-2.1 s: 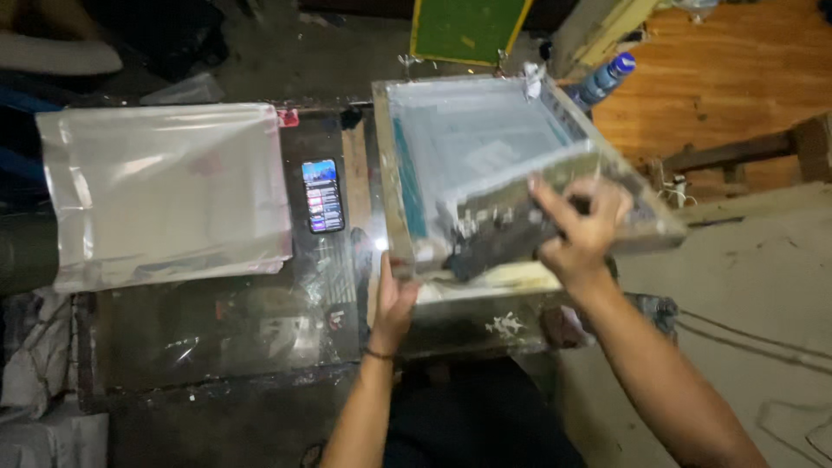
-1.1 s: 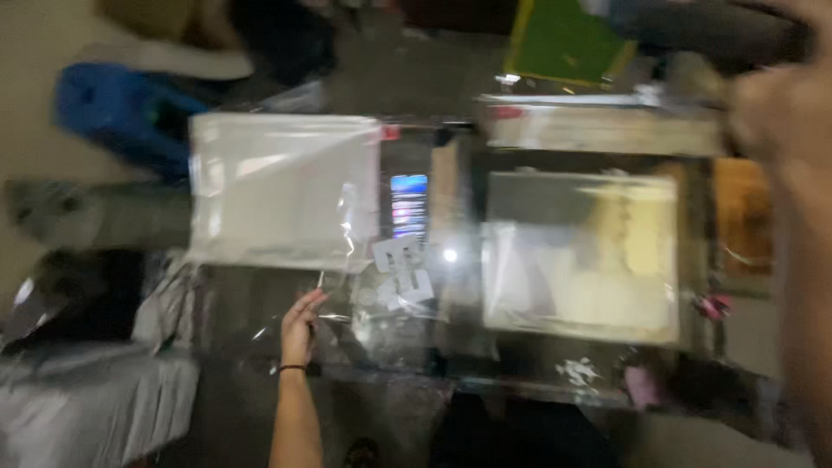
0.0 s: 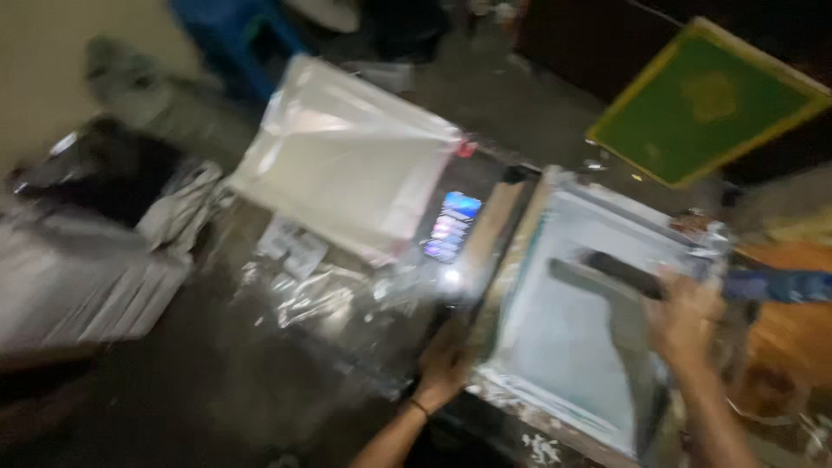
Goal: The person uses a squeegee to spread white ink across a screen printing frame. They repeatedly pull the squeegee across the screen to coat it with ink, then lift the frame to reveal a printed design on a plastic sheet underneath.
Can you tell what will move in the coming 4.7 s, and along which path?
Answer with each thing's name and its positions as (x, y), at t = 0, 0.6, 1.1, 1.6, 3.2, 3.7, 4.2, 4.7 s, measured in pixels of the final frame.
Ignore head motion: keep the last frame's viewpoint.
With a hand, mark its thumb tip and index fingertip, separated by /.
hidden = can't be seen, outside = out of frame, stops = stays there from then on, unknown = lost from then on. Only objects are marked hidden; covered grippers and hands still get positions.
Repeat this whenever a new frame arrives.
black squeegee: (650, 286) (569, 368) (597, 318) (601, 367) hidden hidden outside outside
wooden screen printing frame: (591, 312) (589, 312) (586, 306) (596, 317) hidden hidden (737, 242) (815, 285)
clear plastic sheet with white logo: hidden hidden hidden hidden (419, 302) (363, 312) (315, 369) hidden
stack of clear plastic sheets: (597, 334) (597, 334) (597, 334) (597, 334) (597, 334) (597, 334) (597, 334) (583, 357)
left hand: (473, 352)/(468, 320) (467, 342)/(467, 352) (462, 357)/(455, 365) (448, 344)/(451, 341) (335, 317)/(341, 309) (331, 342)/(314, 324) (518, 356)/(503, 337) (584, 449)/(608, 446)
right hand: (643, 301)/(655, 274) (568, 382)/(559, 361) (594, 327)/(580, 312) (599, 376)/(599, 365) unknown

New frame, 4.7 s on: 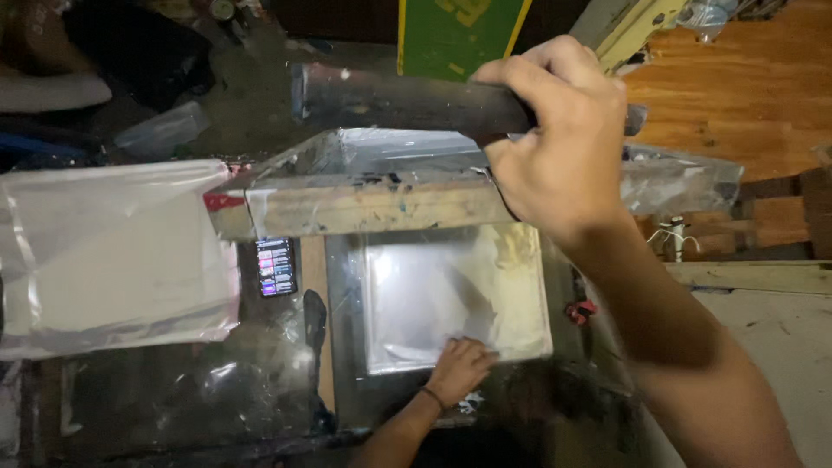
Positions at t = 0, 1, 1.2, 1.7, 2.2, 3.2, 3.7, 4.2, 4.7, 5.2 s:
black squeegee: (462, 104) (449, 71) (459, 60) (472, 55) (495, 62) (471, 169) (427, 172) (437, 208) (458, 333) (444, 219)
wooden screen printing frame: (455, 182) (440, 168) (432, 166) (431, 158) (452, 166) (447, 255) (443, 257) (434, 253) (415, 262) (433, 251)
stack of clear plastic sheets: (455, 296) (454, 293) (444, 288) (436, 280) outside stops
left hand: (490, 376)/(503, 362) (500, 372)/(502, 364) (498, 356)/(493, 360) (496, 355)/(490, 362) (438, 348)/(424, 315) (349, 375)/(357, 378) (356, 371)/(359, 387) (353, 370)/(358, 383) (326, 367)/(339, 369) (351, 376)/(353, 375)
right hand: (515, 129)/(479, 89) (518, 129)/(488, 64) (517, 110)/(492, 50) (523, 112)/(506, 37) (530, 117)/(522, 51) (494, 202)/(476, 173) (424, 182)/(406, 163) (437, 225)/(418, 203) (462, 347)/(447, 331) (452, 237)/(432, 220)

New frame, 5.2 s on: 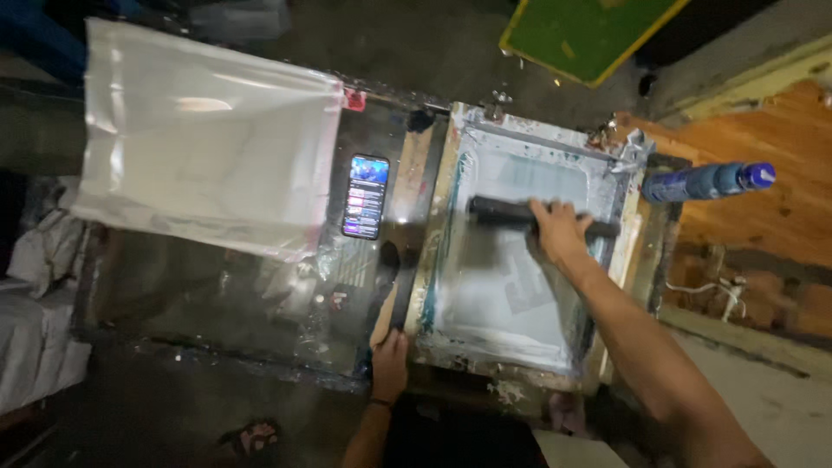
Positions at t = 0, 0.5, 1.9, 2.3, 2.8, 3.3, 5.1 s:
black squeegee: (543, 218) (599, 337) (720, 214) (563, 201) (524, 278) (521, 302) hidden
wooden screen printing frame: (523, 247) (575, 266) (577, 250) (527, 251) (524, 243) (524, 241) hidden
left hand: (406, 343)/(408, 343) (447, 357)/(441, 321) (328, 314)/(323, 304) (412, 333)/(405, 353) (412, 332)/(408, 346) (412, 329)/(405, 314) (307, 290)/(314, 286)
right hand: (546, 239)/(529, 214) (610, 376)/(626, 334) (734, 281)/(798, 212) (554, 232)/(554, 180) (528, 306)/(525, 278) (524, 320)/(520, 301) unknown

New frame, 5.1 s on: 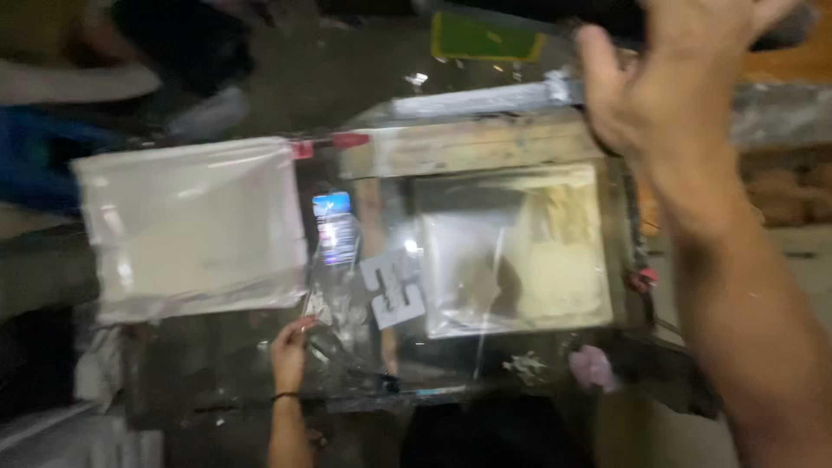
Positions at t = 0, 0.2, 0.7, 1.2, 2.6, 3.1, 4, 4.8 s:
black squeegee: hidden (558, 21) (565, 157) (490, 160) (529, 279) (579, 147) outside (515, 182)
wooden screen printing frame: hidden (490, 140) (503, 230) (494, 217) (493, 222) (542, 192) (494, 106) (487, 223)
clear plastic sheet with white logo: (390, 292) (304, 343) (183, 428) (183, 428) hidden hidden hidden hidden
clear plastic sheet with white logo: hidden hidden hidden hidden hidden (514, 277) (318, 285) (245, 308)
left hand: (312, 332)/(318, 326) (238, 385)/(243, 375) (405, 336)/(416, 319) (417, 330)/(420, 350) (396, 335)/(389, 313) (456, 324)/(453, 311) (238, 372)/(242, 350) (411, 330)/(411, 352)

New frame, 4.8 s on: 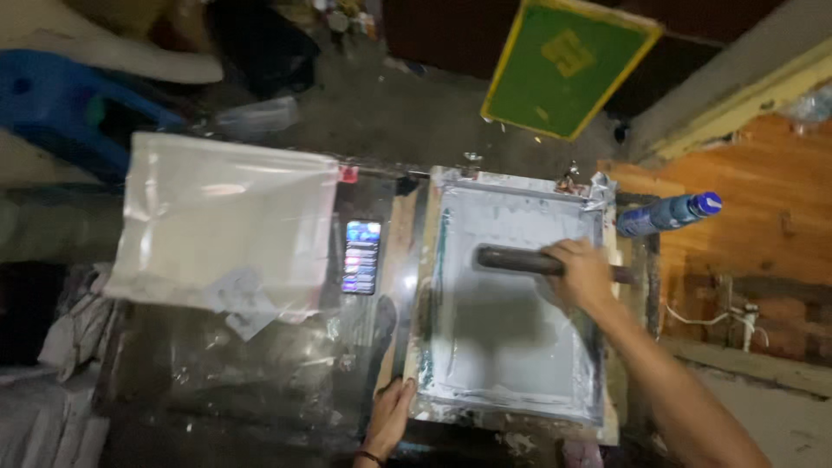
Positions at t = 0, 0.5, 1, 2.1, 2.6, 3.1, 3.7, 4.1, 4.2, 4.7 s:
black squeegee: (553, 265) (519, 326) (522, 360) (613, 308) (682, 122) (648, 201) (615, 276) (538, 243) (533, 232) (514, 379)
wooden screen printing frame: (515, 296) (515, 297) (515, 287) (570, 301) (610, 197) (570, 190) (545, 282) (518, 290) (518, 293) (504, 294)
clear plastic sheet with white logo: hidden hidden hidden (512, 374) (532, 315) (404, 334) (270, 337) (270, 337) (270, 337) hidden
left hand: (414, 385)/(408, 407) (413, 388)/(407, 411) (416, 384)/(407, 402) (455, 372)/(454, 351) (466, 369)/(470, 356) (312, 356)/(319, 348) (378, 368)/(397, 353) (417, 376)/(414, 396) (416, 376)/(413, 395) (410, 370)/(410, 377)
right hand: (548, 279)/(540, 257) (522, 340)/(513, 327) (531, 385)/(527, 369) (614, 295)/(643, 277) (732, 178)/(748, 126) (741, 166)/(763, 169) (635, 295)/(618, 254) (531, 254)/(527, 243) (526, 247)/(523, 241) (516, 395)/(507, 380)

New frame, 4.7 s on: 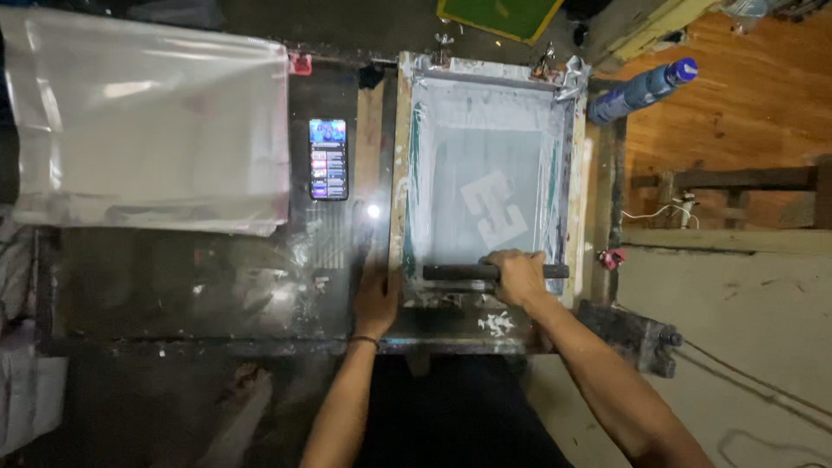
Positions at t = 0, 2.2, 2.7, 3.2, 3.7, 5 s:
black squeegee: (497, 272) hidden (644, 90) (513, 123) (494, 264) (572, 208)
wooden screen printing frame: (487, 185) hidden (578, 137) (495, 189) (487, 178) (541, 164)
clear plastic sheet with white logo: hidden (319, 236) (237, 250) stops
left hand: (398, 271)/(397, 280) (226, 304)/(230, 292) (327, 282)/(330, 250) (398, 284)/(398, 304) (390, 276)/(396, 292) (447, 293)/(419, 255)

